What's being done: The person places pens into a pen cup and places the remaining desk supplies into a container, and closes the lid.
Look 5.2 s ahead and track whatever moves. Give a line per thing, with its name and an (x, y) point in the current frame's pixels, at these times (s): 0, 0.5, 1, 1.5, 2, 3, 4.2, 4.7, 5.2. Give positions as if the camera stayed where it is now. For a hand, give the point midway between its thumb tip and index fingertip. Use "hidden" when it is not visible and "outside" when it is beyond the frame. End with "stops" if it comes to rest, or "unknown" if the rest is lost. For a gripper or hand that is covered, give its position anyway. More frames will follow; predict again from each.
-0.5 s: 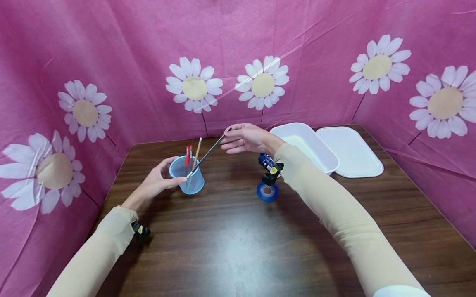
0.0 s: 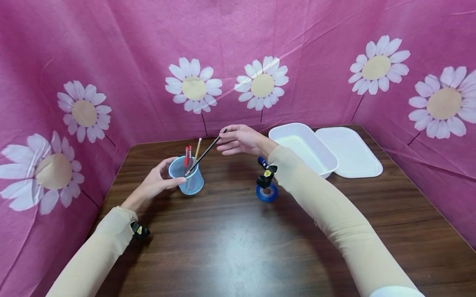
black pencil: (205, 153) (199, 158) (195, 162) stops
white plastic container: (303, 151) (303, 151) (303, 151) (303, 151) (303, 151) (303, 151) (303, 157) (304, 161) (304, 161)
left hand: (184, 170) (185, 169) (184, 169) (184, 170) (185, 169) (202, 163) (262, 182) (270, 186) (277, 191)
right hand: (223, 134) (211, 140) (206, 143) (207, 146) (215, 146) (294, 127) (331, 160) (331, 166) (332, 164)

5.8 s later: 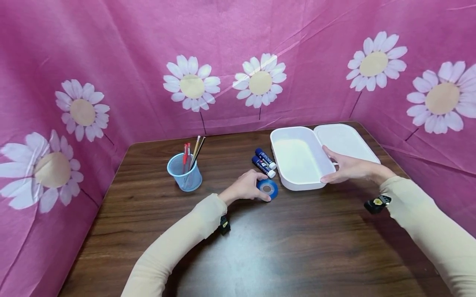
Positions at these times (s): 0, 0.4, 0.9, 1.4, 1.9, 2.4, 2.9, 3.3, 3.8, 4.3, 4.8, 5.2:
blue tape roll: (268, 189) (267, 189) (265, 186) (269, 184) (272, 180) (278, 171) (290, 160) (296, 154) (304, 156) (310, 156) (308, 162) (308, 166)
left hand: (275, 190) (274, 189) (274, 186) (273, 182) (277, 179) (281, 172) (291, 159) (297, 150) (306, 152) (313, 154) (313, 155) (315, 158)

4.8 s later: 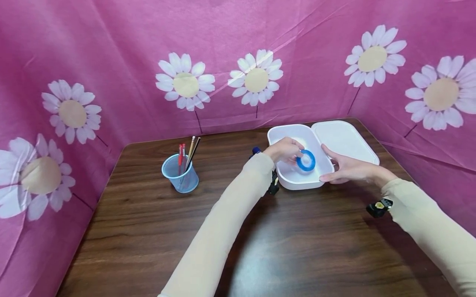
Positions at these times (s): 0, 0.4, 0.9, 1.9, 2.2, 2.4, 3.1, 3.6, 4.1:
left hand: (311, 154) (312, 157) (312, 162) (317, 159) (315, 151) (309, 145) (275, 140) (259, 148) (257, 153)

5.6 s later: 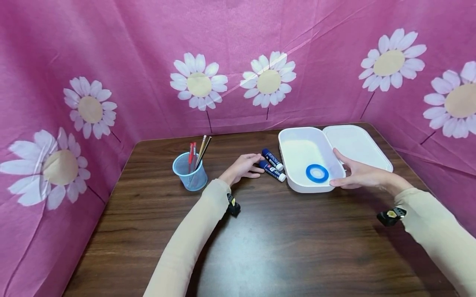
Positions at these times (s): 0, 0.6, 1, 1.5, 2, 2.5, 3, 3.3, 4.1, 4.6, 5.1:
blue and white glue stick: (272, 171) (274, 175) (274, 180) (273, 186) (280, 186) (284, 187) (285, 183) (284, 180) (295, 167) (299, 165) (303, 167)
left hand: (268, 158) (272, 165) (274, 167) (275, 169) (278, 172) (280, 176) (284, 167) (285, 163) (298, 148) (306, 145) (311, 148)

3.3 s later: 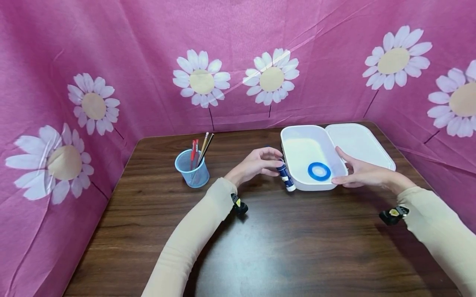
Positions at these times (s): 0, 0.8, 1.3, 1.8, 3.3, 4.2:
blue and white glue stick: (286, 177) (298, 165) (302, 162) (306, 165) (304, 172) (306, 173)
left hand: (287, 161) (300, 146) (308, 143) (314, 147) (318, 159) (314, 161)

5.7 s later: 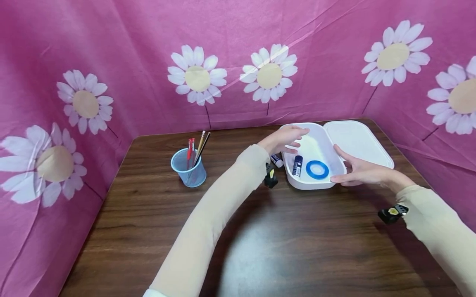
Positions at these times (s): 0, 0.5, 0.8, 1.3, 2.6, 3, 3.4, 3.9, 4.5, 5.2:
left hand: (313, 130) (286, 128) (280, 138) (272, 146) (282, 148) (283, 148) (283, 149) (287, 152) stops

